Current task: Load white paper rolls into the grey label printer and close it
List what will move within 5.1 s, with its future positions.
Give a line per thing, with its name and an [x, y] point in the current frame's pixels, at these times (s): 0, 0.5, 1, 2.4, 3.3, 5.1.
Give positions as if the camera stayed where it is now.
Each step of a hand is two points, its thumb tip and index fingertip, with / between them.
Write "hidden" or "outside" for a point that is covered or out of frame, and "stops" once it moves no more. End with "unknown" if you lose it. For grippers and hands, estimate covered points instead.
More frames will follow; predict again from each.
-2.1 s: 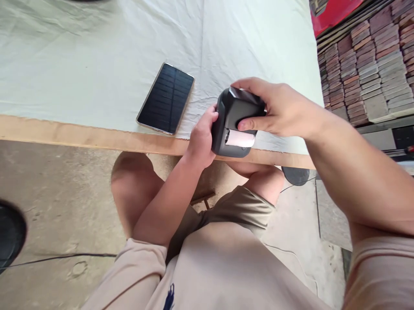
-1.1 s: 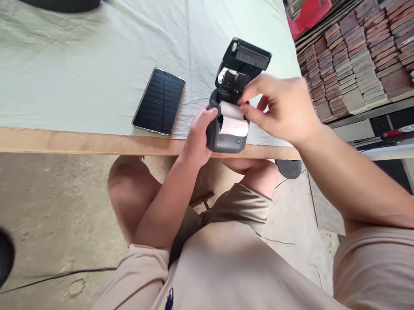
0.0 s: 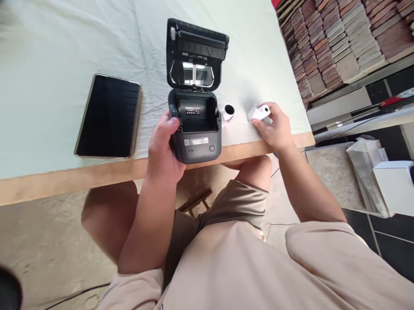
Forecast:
grey label printer: [196, 123] [196, 127] [196, 125] [198, 132] [198, 133] [210, 136]
white paper roll with wide black core: [228, 113] [226, 113] [246, 111] [203, 149] [207, 130] [239, 123]
left hand: [180, 110]/[186, 115] [180, 113]/[184, 113] [178, 112]/[184, 113] [207, 146]/[185, 115] [175, 114]/[180, 122] [187, 127]/[190, 119]
right hand: [253, 119]/[261, 107] [219, 122]/[220, 103] [242, 113]/[246, 97] [206, 119]/[203, 84] [208, 130]/[222, 96] [216, 145]/[207, 128]

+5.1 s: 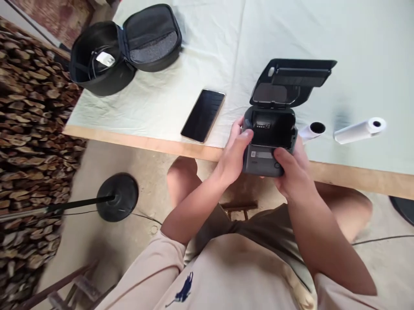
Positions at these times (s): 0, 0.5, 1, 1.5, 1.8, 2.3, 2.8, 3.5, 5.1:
grey label printer: [270, 138] [282, 136] [273, 138] [278, 137] [283, 139] [279, 137] [275, 138] [263, 138] hidden
black smartphone: [203, 115] [210, 111] [208, 111] [212, 125] [206, 129] [206, 129] [219, 124] [198, 104] [198, 104]
white paper roll with narrow core: [360, 131] [360, 131] [360, 131] [360, 131] [360, 131] [360, 131] [360, 131] [360, 131] outside
left hand: [249, 124]/[255, 119] [212, 122]/[198, 100] [213, 124]/[191, 91] [217, 140]/[196, 101] [187, 108]/[166, 83] [189, 118]/[192, 98] [223, 137]/[213, 104] [227, 110]/[235, 105] unknown
right hand: [272, 146]/[270, 130] [282, 147]/[284, 127] [277, 151]/[273, 131] [280, 150]/[280, 135] [284, 153]/[285, 140] [283, 151]/[280, 141] [274, 149]/[277, 133] [260, 148]/[274, 125] [390, 116]/outside

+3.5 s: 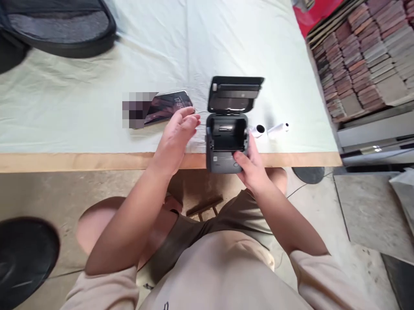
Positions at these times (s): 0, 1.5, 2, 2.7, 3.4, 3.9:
grey label printer: [228, 140] hidden [212, 138] [211, 136] [210, 139] [211, 141]
white paper roll with narrow core: [279, 130] [307, 115] [220, 130] [213, 134] [215, 148] [215, 149]
right hand: [230, 149]/[232, 128] [296, 120]/[313, 105] [223, 133]/[212, 126] [225, 87]/[225, 69] [211, 134]/[204, 117] [223, 147]/[212, 123]

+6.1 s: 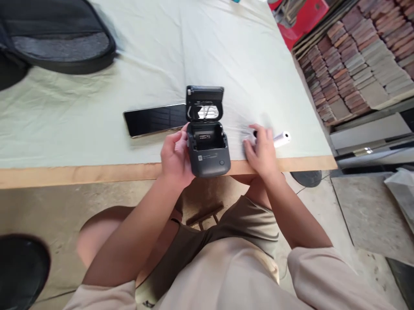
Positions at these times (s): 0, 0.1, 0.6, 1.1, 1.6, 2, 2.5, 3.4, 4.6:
white paper roll with wide black core: [254, 137] [259, 138] [228, 128] [219, 139] [208, 145] [216, 147] [217, 162] [222, 160] [285, 126]
left hand: [183, 126]/[190, 125] [184, 126]/[194, 126] [187, 127]/[197, 121] [189, 127]/[199, 124] [207, 143]/[194, 119] [212, 153]/[193, 116] [195, 129]/[198, 122] [193, 138]/[196, 118] [195, 135]/[198, 120]
right hand: [243, 141]/[245, 126] [248, 142]/[262, 120] [227, 142]/[211, 118] [224, 143]/[215, 138] [211, 167]/[211, 167] [224, 103]/[219, 95] [209, 147]/[208, 124] [223, 159]/[215, 129] [278, 130]/[272, 115]

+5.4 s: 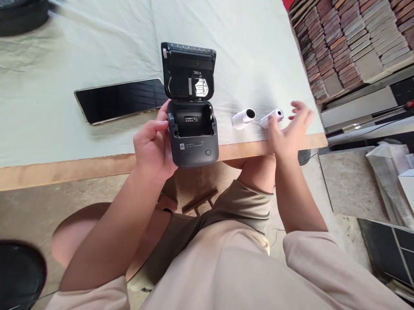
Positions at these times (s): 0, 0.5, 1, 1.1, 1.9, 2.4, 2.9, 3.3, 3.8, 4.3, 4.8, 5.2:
white paper roll with narrow core: [272, 118] [292, 112] [194, 117] [182, 122] [183, 127] [181, 146] [183, 132] [185, 122] [187, 127] [276, 86] [271, 118] [270, 121]
left hand: [168, 118]/[167, 89] [171, 117]/[169, 95] [171, 110]/[181, 107] [170, 107]/[182, 109] [192, 138]/[178, 103] [161, 109]/[176, 108] unknown
right hand: [266, 119]/[282, 105] [276, 119]/[298, 99] [209, 121]/[199, 114] [202, 120]/[199, 120] unknown

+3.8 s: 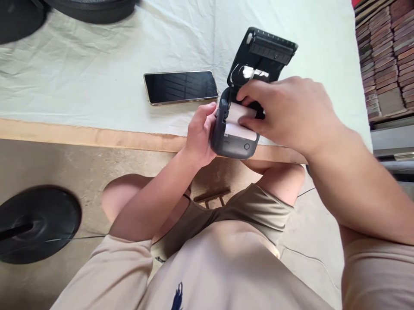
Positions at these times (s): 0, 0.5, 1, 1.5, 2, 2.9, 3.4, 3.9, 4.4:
white paper roll with narrow core: [241, 115] [375, 81] [322, 123] [329, 123] stops
white paper roll with wide black core: [284, 121] [284, 121] [284, 121] [293, 120] [258, 110] [244, 135] [243, 138] [241, 144] [248, 117]
left hand: [216, 90]/[235, 97] [208, 93]/[231, 95] [207, 89]/[232, 99] [204, 91]/[231, 102] [225, 103]/[233, 112] [241, 125]/[232, 101] [229, 99]/[236, 109] [225, 107]/[237, 107] [226, 93]/[238, 107]
right hand: [237, 120]/[241, 105] [372, 94]/[343, 80] [314, 127]/[332, 112] [275, 120]/[287, 103] [250, 116]/[236, 105] [288, 75]/[287, 52] [243, 121]/[248, 97] [250, 137]/[262, 102] [247, 121]/[247, 112]

